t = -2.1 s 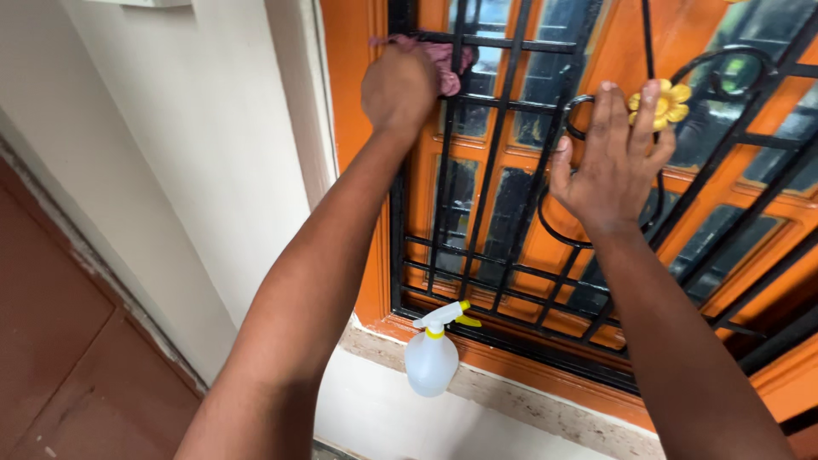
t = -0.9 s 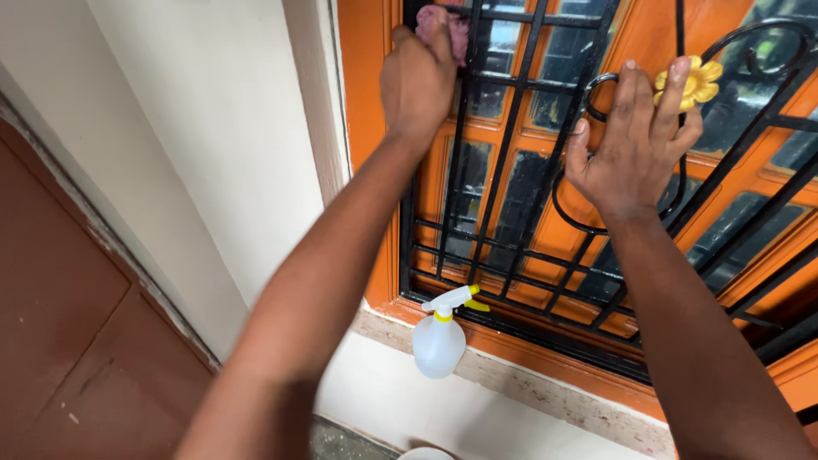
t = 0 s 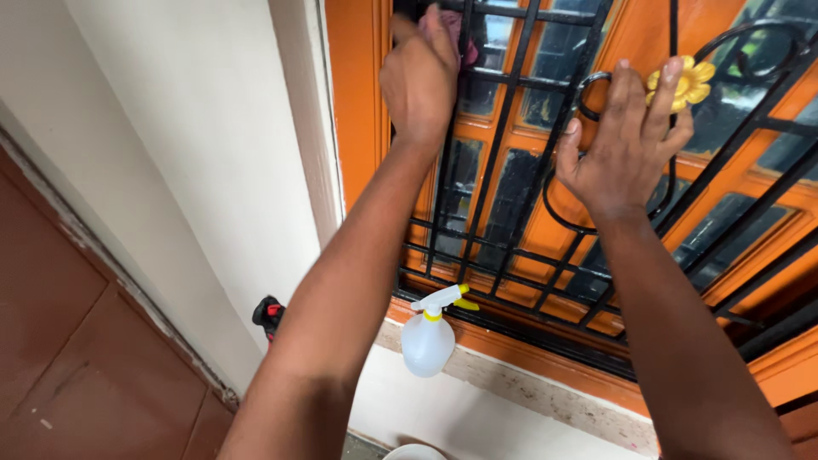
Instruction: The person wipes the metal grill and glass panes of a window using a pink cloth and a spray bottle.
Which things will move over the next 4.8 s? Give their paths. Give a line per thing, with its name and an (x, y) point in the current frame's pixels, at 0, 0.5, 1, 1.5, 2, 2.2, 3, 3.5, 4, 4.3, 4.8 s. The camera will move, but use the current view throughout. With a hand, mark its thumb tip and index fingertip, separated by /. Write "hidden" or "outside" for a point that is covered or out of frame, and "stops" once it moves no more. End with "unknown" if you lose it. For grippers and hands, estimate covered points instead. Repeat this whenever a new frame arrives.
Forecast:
pink cloth: (450, 36) (447, 37) (446, 37) (445, 38) (455, 32) (443, 34) (457, 53) (429, 71) (503, 56) (502, 59) (507, 49)
left hand: (437, 12)/(414, 37) (467, 59)/(411, 16) (454, 23)/(451, 4) (436, 24)/(394, 6) (451, 44)/(427, 18) (435, 1)/(425, 39) (455, 31)/(425, 20) (401, 64)/(403, 64) (474, 33)/outside (493, 106)/(498, 28) (494, 58)/(501, 33)

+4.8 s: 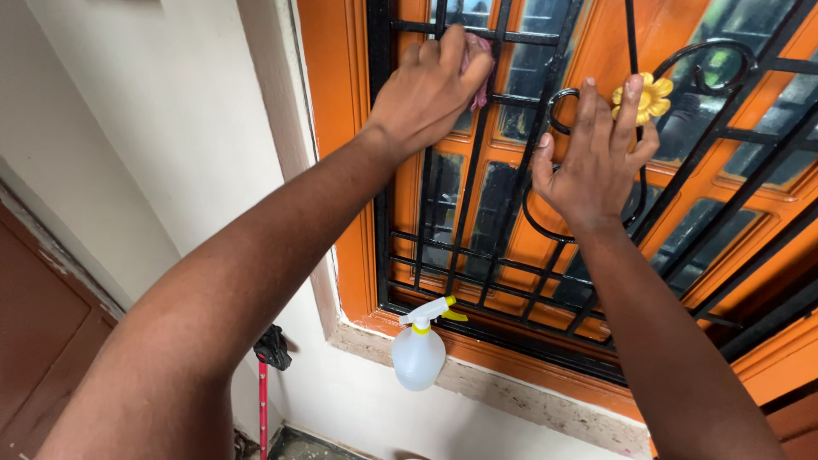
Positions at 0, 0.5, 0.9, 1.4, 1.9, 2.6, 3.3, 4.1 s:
pink cloth: (477, 66) (473, 52) (474, 61) (482, 63) (480, 61) (486, 52) (469, 70) (478, 59)
left hand: (465, 75)/(470, 52) (472, 53)/(439, 42) (472, 118)/(501, 57) (487, 85)/(462, 44) (465, 31)/(427, 45) (496, 77)/(455, 40) (479, 48)/(421, 36) (497, 80)/(474, 51)

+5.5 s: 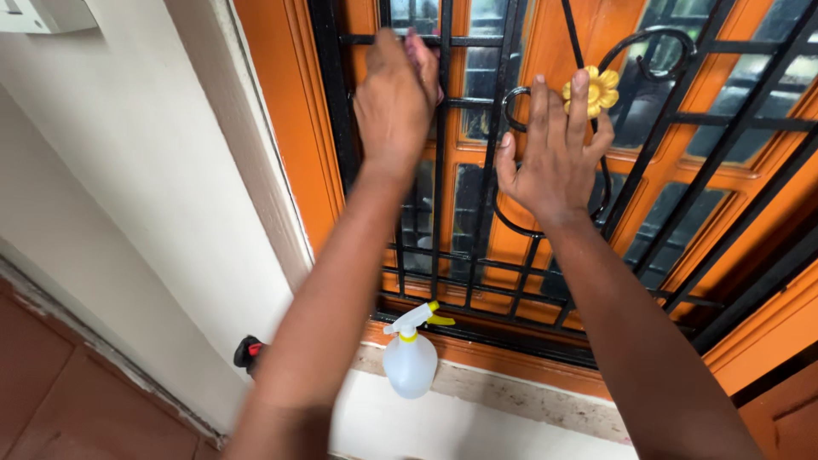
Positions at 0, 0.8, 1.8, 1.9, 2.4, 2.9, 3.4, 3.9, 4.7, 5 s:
pink cloth: (419, 56) (427, 73) (423, 80) (425, 76) (420, 74) (424, 86) (418, 80) (433, 74) (406, 91) (469, 82)
left hand: (425, 37)/(399, 51) (445, 108)/(412, 72) (426, 128)/(430, 43) (412, 89)/(415, 49) (422, 53)/(396, 71) (408, 88)/(412, 68) (394, 66)/(405, 87) (406, 93)/(429, 48) (381, 91)/(397, 125) (467, 108)/(445, 67)
right hand: (517, 136)/(546, 86) (515, 134)/(548, 85) (516, 134)/(547, 84) (517, 136)/(549, 85) (519, 135)/(551, 86) (517, 137)/(549, 86) (517, 138)/(549, 86) (517, 138)/(552, 78) (558, 46)/outside (558, 55)/outside

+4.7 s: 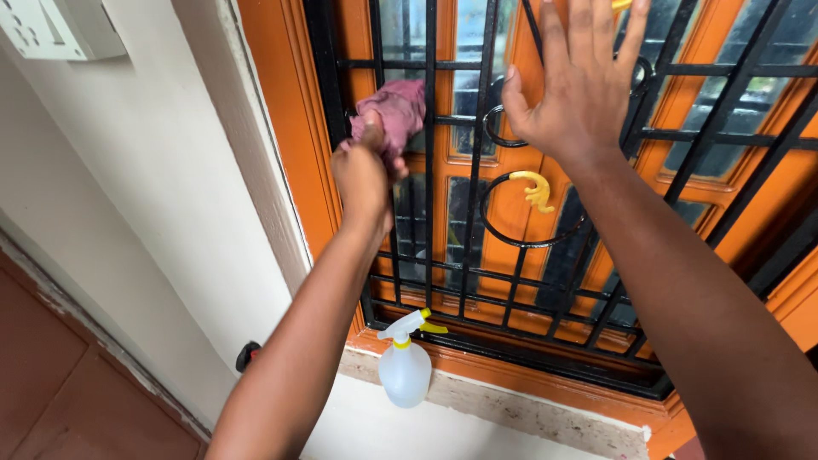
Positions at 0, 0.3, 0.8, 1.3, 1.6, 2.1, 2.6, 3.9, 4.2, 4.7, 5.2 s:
pink cloth: (392, 115) (444, 107) (464, 97) (471, 90) (461, 95) (470, 102) (467, 98) (472, 92) (463, 97) (481, 91) (470, 98)
left hand: (370, 116)/(385, 144) (443, 130)/(423, 94) (452, 126)/(460, 90) (464, 107)/(456, 82) (460, 156)/(497, 88) (433, 124)/(464, 74) (453, 125)/(463, 61) (488, 88)/(444, 92) (489, 129)/(470, 65) (472, 82)/(448, 85) (484, 94)/(448, 87)
right hand: (524, 74)/(553, 13) (527, 81)/(549, 18) (532, 85)/(559, 8) (530, 89)/(546, 26) (535, 81)/(548, 23) (536, 89)/(550, 23) (541, 83)/(549, 40) (547, 80)/(553, 51) (547, 87)/(555, 46) (545, 89)/(554, 45) (544, 94)/(563, 26)

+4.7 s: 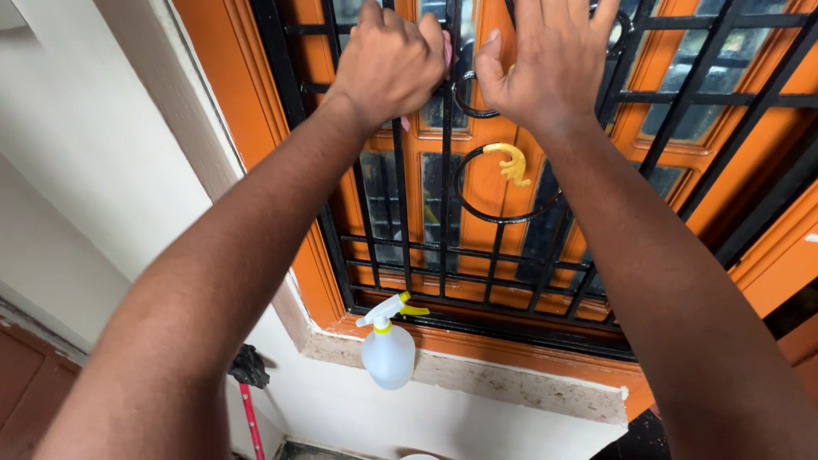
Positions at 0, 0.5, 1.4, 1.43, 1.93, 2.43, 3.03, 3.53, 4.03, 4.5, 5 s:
pink cloth: (445, 51) (432, 60) (423, 39) (420, 42) (429, 67) (441, 67) (419, 70) (427, 63) (419, 48) (421, 58) (440, 48)
left hand: (433, 42)/(407, 46) (447, 55)/(406, 49) (444, 43)/(420, 74) (439, 38)/(422, 76) (457, 91)/(411, 7) (441, 51)/(392, 70) (404, 53)/(412, 123) (445, 99)/(404, 46) (428, 41)/(397, 50) (447, 113)/(400, 46) (454, 56)/(408, 65)
right hand: (514, 46)/outside (513, 52)/outside (513, 43)/outside (513, 43)/outside (510, 52)/outside (510, 50)/outside (511, 53)/outside (514, 53)/outside (517, 43)/(519, 5) (516, 49)/(519, 11) unknown

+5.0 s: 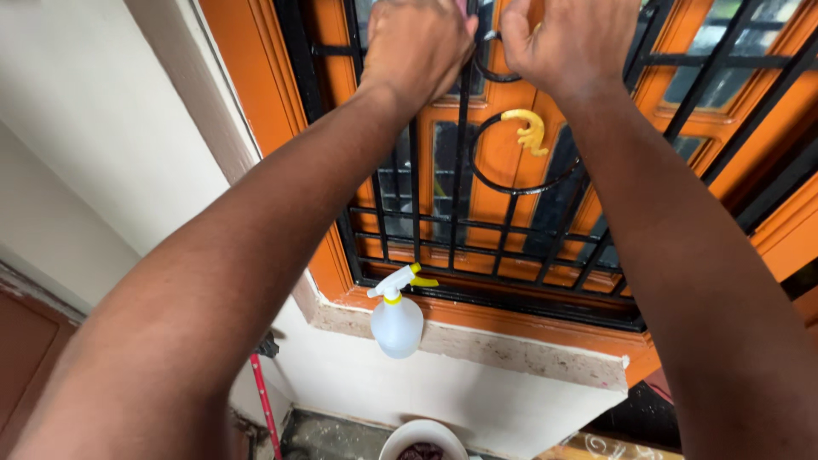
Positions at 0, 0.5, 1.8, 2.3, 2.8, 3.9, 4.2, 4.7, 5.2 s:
pink cloth: (459, 8) (444, 16) hidden (455, 17) hidden (414, 109) (455, 101) (419, 152) (337, 143)
left hand: (473, 17)/(424, 26) (407, 4)/(423, 37) (469, 25)/(447, 25) (463, 26)/(431, 19) (433, 27)/outside (380, 12)/(412, 123) (373, 119)/(410, 38) (409, 133)/(423, 101) (322, 139)/(324, 96)

